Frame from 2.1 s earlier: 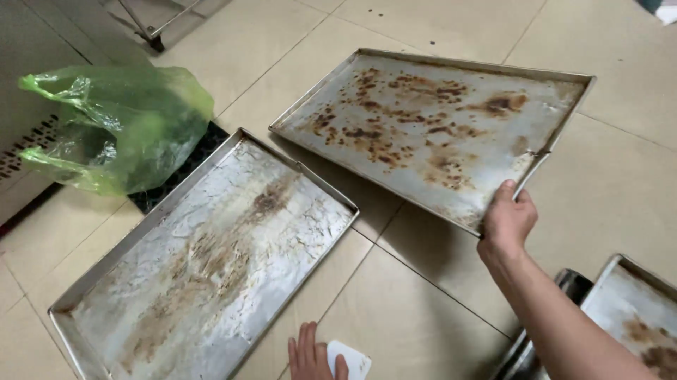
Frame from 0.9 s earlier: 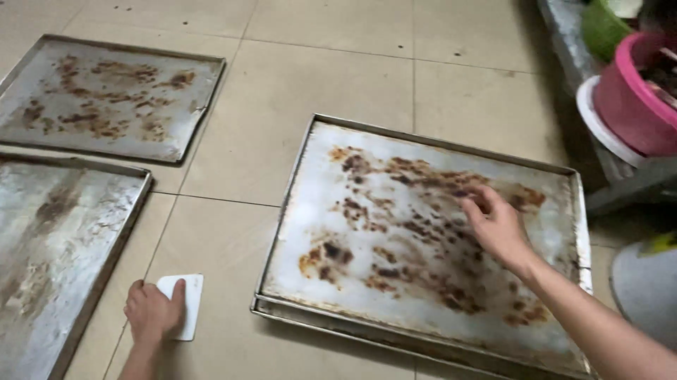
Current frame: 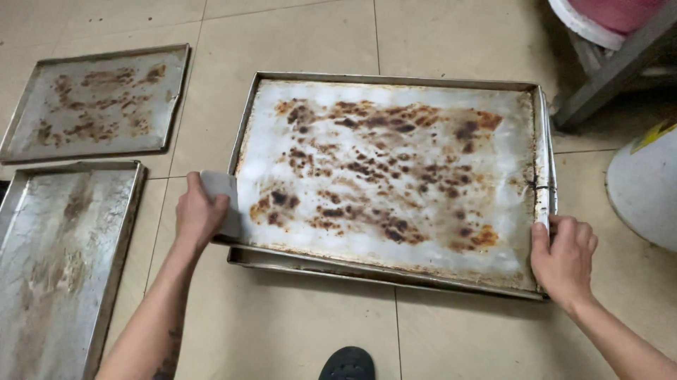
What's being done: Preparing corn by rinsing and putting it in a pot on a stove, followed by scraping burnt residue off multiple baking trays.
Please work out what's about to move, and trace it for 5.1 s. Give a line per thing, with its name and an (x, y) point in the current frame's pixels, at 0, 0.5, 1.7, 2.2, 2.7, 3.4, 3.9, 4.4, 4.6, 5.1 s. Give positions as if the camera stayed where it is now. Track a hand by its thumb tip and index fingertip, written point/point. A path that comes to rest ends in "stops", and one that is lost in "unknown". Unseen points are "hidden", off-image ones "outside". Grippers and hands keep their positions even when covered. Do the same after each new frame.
metal baking tray with heavy dark burnt patches: (386, 174) (387, 171) (393, 180) (383, 183) (372, 185) (375, 184) (350, 153) (345, 153) (341, 160) (356, 158)
white plastic scraper: (221, 203) (450, 212) (276, 80) (434, 172) (496, 117) (407, 170) (383, 201) (466, 219) (448, 245) (389, 185)
left hand: (218, 198)/(203, 184) (441, 230)/(440, 208) (290, 94)/(273, 83) (423, 177)/(427, 167) (477, 116)/(490, 109) (385, 174)/(397, 166) (362, 209)/(372, 193) (450, 209)/(452, 210) (449, 229)/(448, 231) (361, 187)/(382, 168)
right hand: (536, 227)/(551, 222) (543, 226)/(561, 213) (544, 245)/(560, 231) (540, 250)/(555, 237) (547, 251)/(553, 235) (532, 243)/(540, 229) (494, 235)/(502, 208) (501, 230)/(504, 201) (503, 230)/(504, 201) (521, 213)/(521, 185)

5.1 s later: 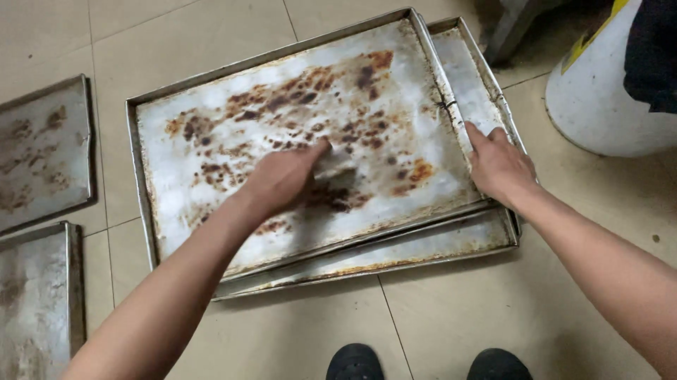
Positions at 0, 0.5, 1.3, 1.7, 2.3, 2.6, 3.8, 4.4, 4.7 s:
metal baking tray with heavy dark burnt patches: (301, 148) (287, 154) (317, 148) (336, 143) (328, 138) (328, 138) (288, 154) (112, 89) outside
white plastic scraper: (336, 165) (354, 188) (411, 186) (423, 185) outside outside (133, 232) (197, 311) (193, 305)
left hand: (308, 175)/(325, 150) (340, 206)/(343, 176) (414, 187)/(422, 176) (423, 179)/(432, 175) outside outside (116, 240)/(125, 234) (192, 313)/(171, 319) (185, 310)/(180, 322)
right hand: (474, 156)/(469, 127) (434, 212)/(410, 234) (492, 194)/(450, 226) (496, 209)/(445, 234) (460, 236)/(433, 264) (478, 236)/(453, 254) (458, 147)/(449, 141) (237, 56)/(237, 64) (114, 68)/(115, 75)

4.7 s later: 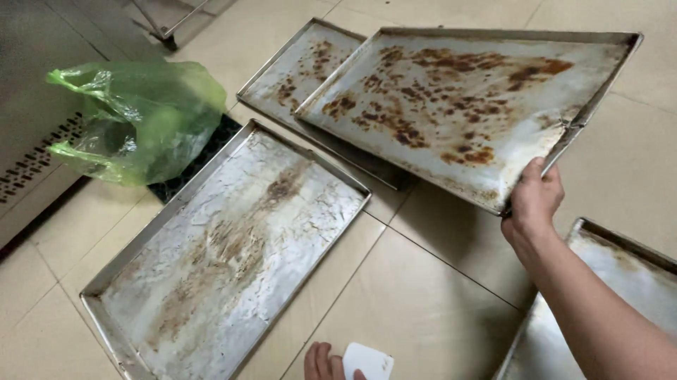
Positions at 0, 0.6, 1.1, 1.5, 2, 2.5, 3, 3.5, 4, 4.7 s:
metal baking tray with heavy dark burnt patches: (465, 106) (356, 141) stops
lightly speckled metal baking tray: (603, 311) (603, 311) (603, 311) outside (555, 355) (546, 344) (540, 340) (544, 345) (531, 341) (537, 342)
white plastic scraper: (367, 363) (363, 359) (341, 339) (326, 308) (388, 278) (390, 272) outside (439, 270) outside outside
left hand: (361, 363)/(343, 360) (348, 347)/(329, 347) (342, 329)/(323, 322) (329, 298)/(310, 304) (385, 271)/(372, 254) (382, 283)/(379, 266) outside (432, 294)/(427, 270) outside outside
right hand: (540, 161)/(527, 162) (443, 137)/(436, 140) (605, 279)/(598, 271) outside outside outside outside outside outside outside

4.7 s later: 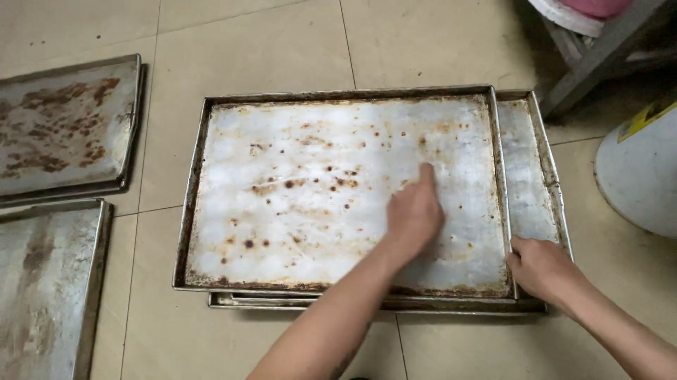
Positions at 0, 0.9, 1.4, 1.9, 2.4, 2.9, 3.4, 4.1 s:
lightly speckled metal baking tray: (347, 192) (345, 197) (343, 197) (342, 203) (333, 205) (343, 200) (341, 198) (348, 202)
white plastic scraper: (432, 182) (393, 153) (175, 154) (386, 158) (245, 111) (275, 138) (332, 113) (242, 175)
left hand: (427, 191)/(432, 181) (393, 164)/(392, 147) (170, 169)/(161, 160) (379, 169)/(378, 161) (238, 117)/(236, 119) (270, 145)/(265, 128) (327, 127)/(330, 121) (241, 180)/(236, 179)
right hand: (510, 257)/(517, 260) (504, 260)/(509, 264) (496, 265)/(501, 265) (496, 267)/(500, 266) (491, 268)/(497, 263) (501, 263)/(507, 266) stops

